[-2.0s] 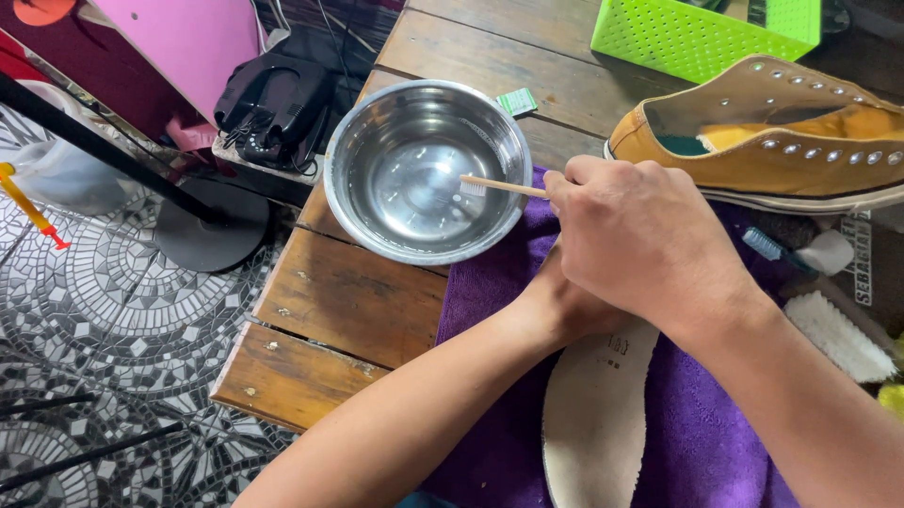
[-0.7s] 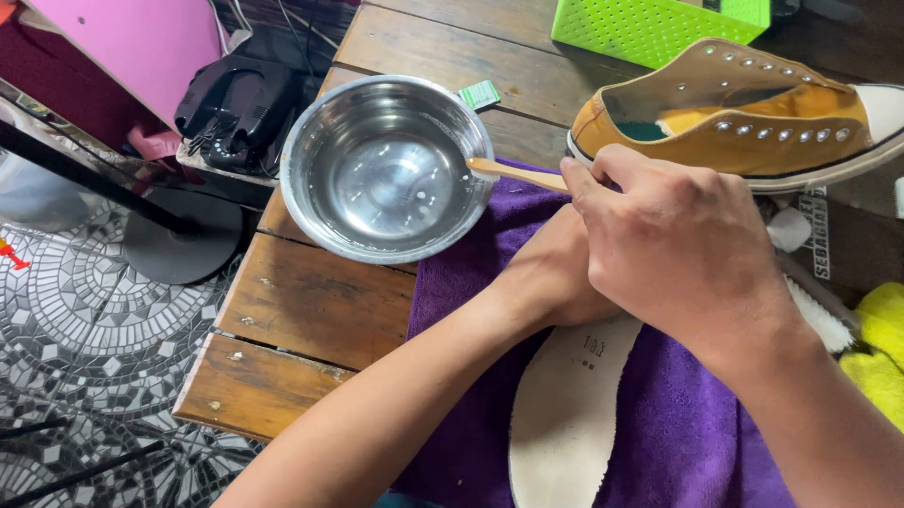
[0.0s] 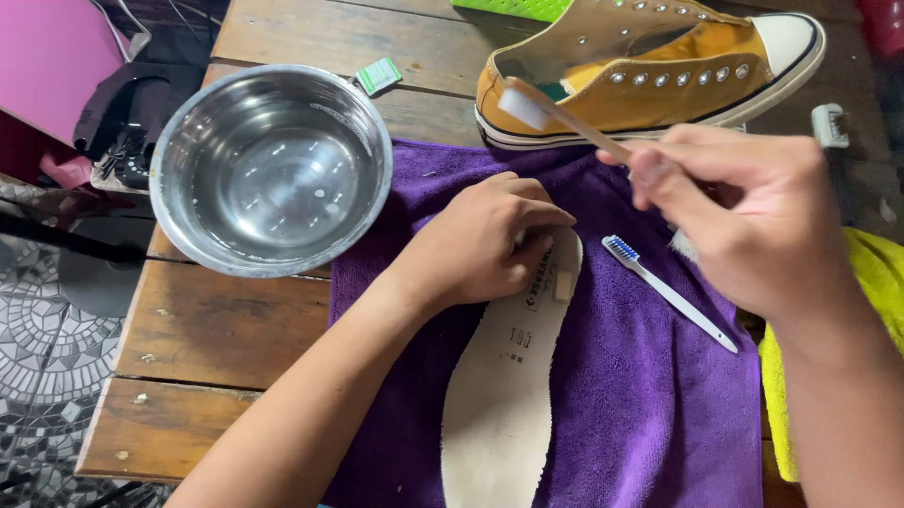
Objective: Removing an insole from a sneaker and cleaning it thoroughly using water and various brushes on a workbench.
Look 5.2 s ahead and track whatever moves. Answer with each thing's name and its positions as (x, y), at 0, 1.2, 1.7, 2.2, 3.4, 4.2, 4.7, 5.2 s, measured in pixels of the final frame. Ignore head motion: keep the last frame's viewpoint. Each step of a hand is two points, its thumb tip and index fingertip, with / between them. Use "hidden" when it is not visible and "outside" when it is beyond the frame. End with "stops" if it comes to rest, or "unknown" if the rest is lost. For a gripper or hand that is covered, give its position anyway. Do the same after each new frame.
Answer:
bamboo toothbrush: (600, 141) (621, 304) (620, 301) (621, 288) (621, 287) (614, 316) (612, 298) (616, 309)
left hand: (541, 242)/(577, 224) (542, 250)/(546, 247) stops
right hand: (629, 160)/(624, 198) (626, 307)/(619, 298) (626, 308)/(621, 294) (626, 294)/(627, 290) (629, 294)/(627, 290) (624, 317)/(618, 303) (624, 302)/(620, 290) (627, 307)/(623, 296)

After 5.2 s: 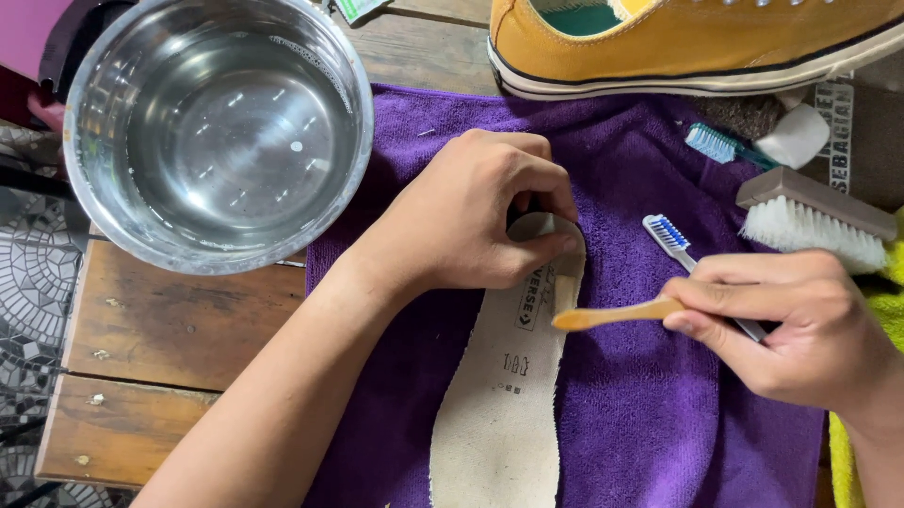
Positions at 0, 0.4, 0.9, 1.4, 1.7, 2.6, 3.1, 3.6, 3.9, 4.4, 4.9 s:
bamboo toothbrush: (654, 309) (657, 284) (652, 306) (665, 284) (665, 297) (680, 272) (657, 286) (659, 279) (660, 272) (658, 293) (656, 285)
left hand: (565, 241)/(566, 236) (562, 240)/(566, 234) (565, 241)/(564, 235) (567, 236)/(572, 225) (590, 225)/(585, 226) (563, 232)/(609, 218) (518, 393)/(607, 217) (516, 391)/(602, 211) stops
right hand: (668, 308)/(664, 293) (666, 294)/(667, 289) (668, 307)/(664, 290) (675, 290)/(677, 280) (676, 301)/(678, 290) (689, 281)/(686, 265) (664, 297)/(660, 282) (663, 292)/(660, 276) (663, 286)/(662, 275) (664, 295)/(663, 282) (662, 292)/(664, 287)

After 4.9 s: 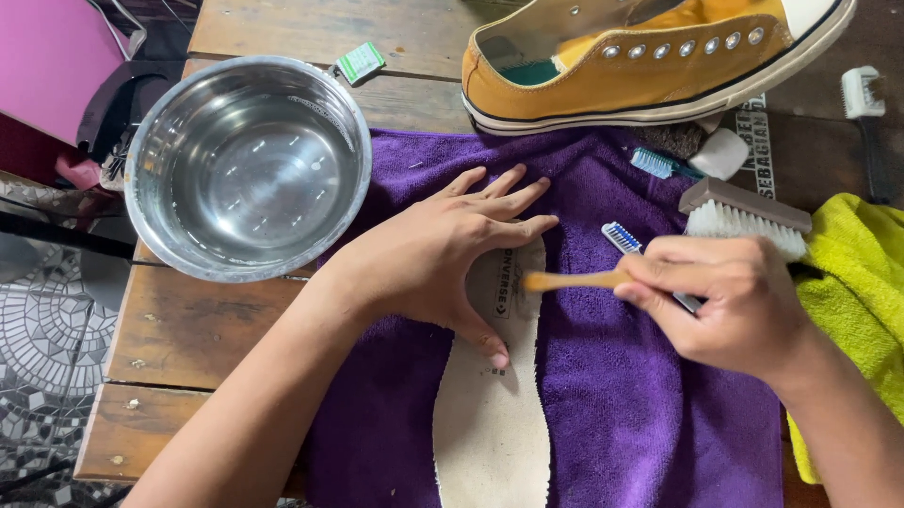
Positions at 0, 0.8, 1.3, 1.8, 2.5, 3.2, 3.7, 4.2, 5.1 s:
bamboo toothbrush: (610, 279) (607, 269) (605, 277) (604, 297) (620, 260) (609, 282) (615, 286) (621, 283) (609, 257)
wooden block brush with white bristles: (744, 217) (744, 217) (744, 217) (744, 217) (744, 217) (744, 217) (744, 217) (744, 217) (723, 235)
left hand: (499, 376)/(558, 218) (497, 378)/(550, 200) (498, 378)/(551, 203) (497, 378)/(552, 203) (499, 379)/(551, 203) (496, 378)/(551, 203) (496, 380)/(551, 205) (495, 379)/(548, 199) (499, 396)/(540, 238)
right hand: (615, 284)/(617, 280) (608, 285)/(607, 275) (614, 279)/(615, 278) (614, 295)/(613, 284) (629, 260)/(626, 261) (616, 290)/(616, 280) (622, 294)/(619, 284) (632, 284)/(630, 275) (708, 223)/(737, 206)

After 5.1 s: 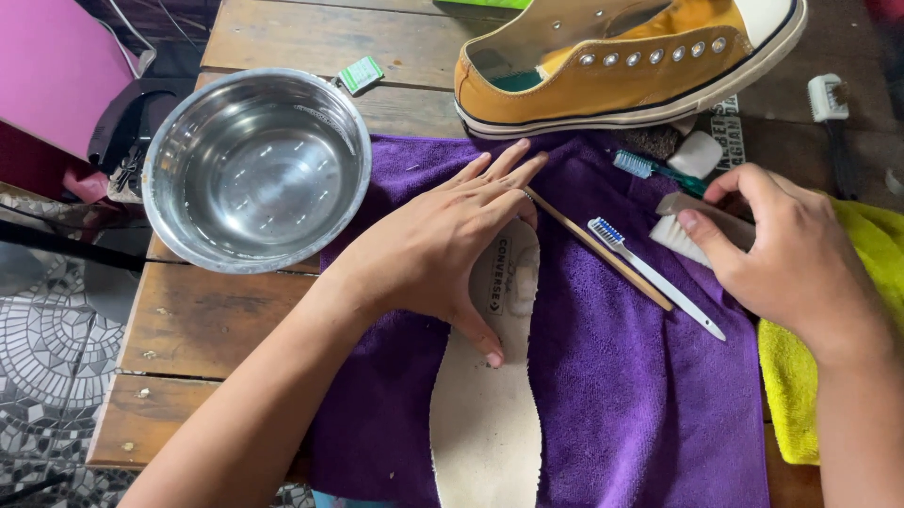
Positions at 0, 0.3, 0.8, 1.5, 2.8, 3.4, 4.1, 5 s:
wooden block brush with white bristles: (702, 230) (724, 235) (539, 260) (551, 265) (241, 172) (242, 170) (241, 155) (382, 78)
left hand: (494, 381)/(530, 232) (490, 375)/(531, 236) (485, 364)/(548, 213) (483, 369)/(549, 219) (494, 357)/(539, 209) (496, 356)/(543, 212) (495, 356)/(535, 205) (494, 359)/(548, 214)
right hand: (688, 219)/(715, 202) (706, 219)/(712, 175) (551, 270)/(519, 212) (556, 279)/(538, 233) (273, 193)/(274, 163) (274, 192)/(266, 155) (268, 179)/(268, 142) (399, 94)/(414, 11)

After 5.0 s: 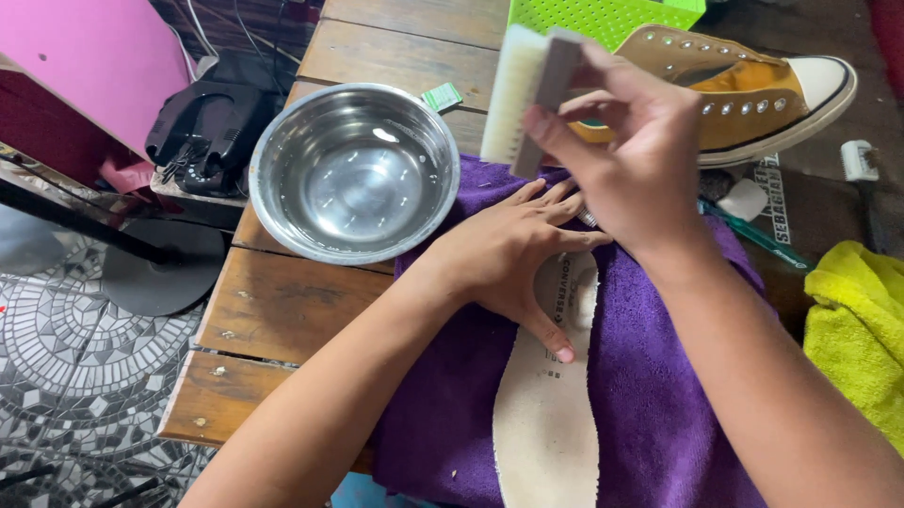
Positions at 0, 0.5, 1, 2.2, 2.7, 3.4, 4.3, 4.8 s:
wooden block brush with white bristles: (528, 102) (613, 285) (614, 285) (604, 307) (610, 275) (611, 303) (613, 286) (617, 301)
left hand: (560, 367)/(614, 237) (550, 368)/(611, 223) (551, 370)/(609, 221) (549, 372)/(601, 222) (551, 372)/(610, 223) (550, 371)/(603, 220) stops
right hand: (526, 116)/(546, 49) (610, 280)/(609, 224) (595, 289)/(609, 222) (587, 364)/(584, 269) (592, 345)/(591, 249) (597, 370)/(592, 294) (598, 357)/(607, 277) (624, 379)/(612, 285)

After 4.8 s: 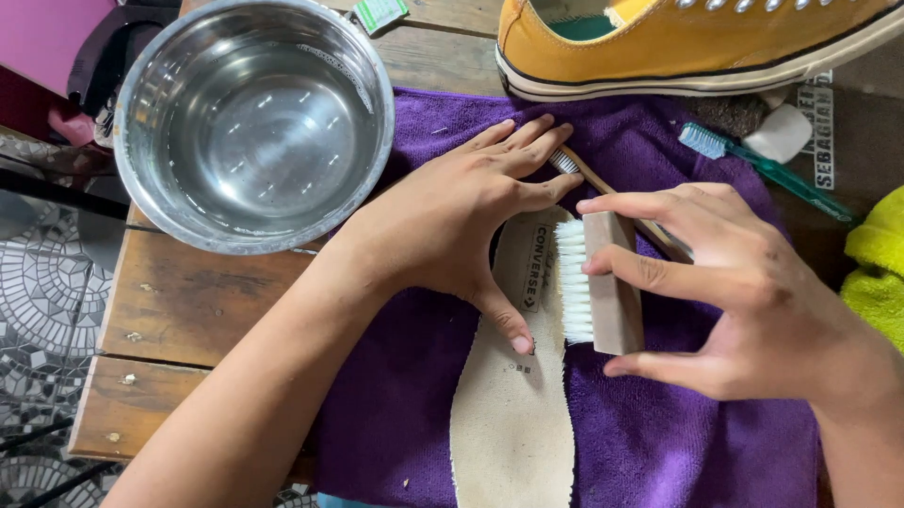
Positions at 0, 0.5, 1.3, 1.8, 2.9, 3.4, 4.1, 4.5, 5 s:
wooden block brush with white bristles: (599, 282) (619, 236) (592, 261) (595, 247) (616, 229) (590, 245) (587, 292) (589, 269) (594, 280)
right hand: (603, 375)/(591, 265) (602, 310)/(622, 219) (596, 328)/(590, 265) (593, 311)/(591, 247) (601, 298)/(621, 225) (588, 312)/(589, 247) (595, 346)/(579, 283) (591, 325)/(587, 264) (594, 341)/(585, 277)

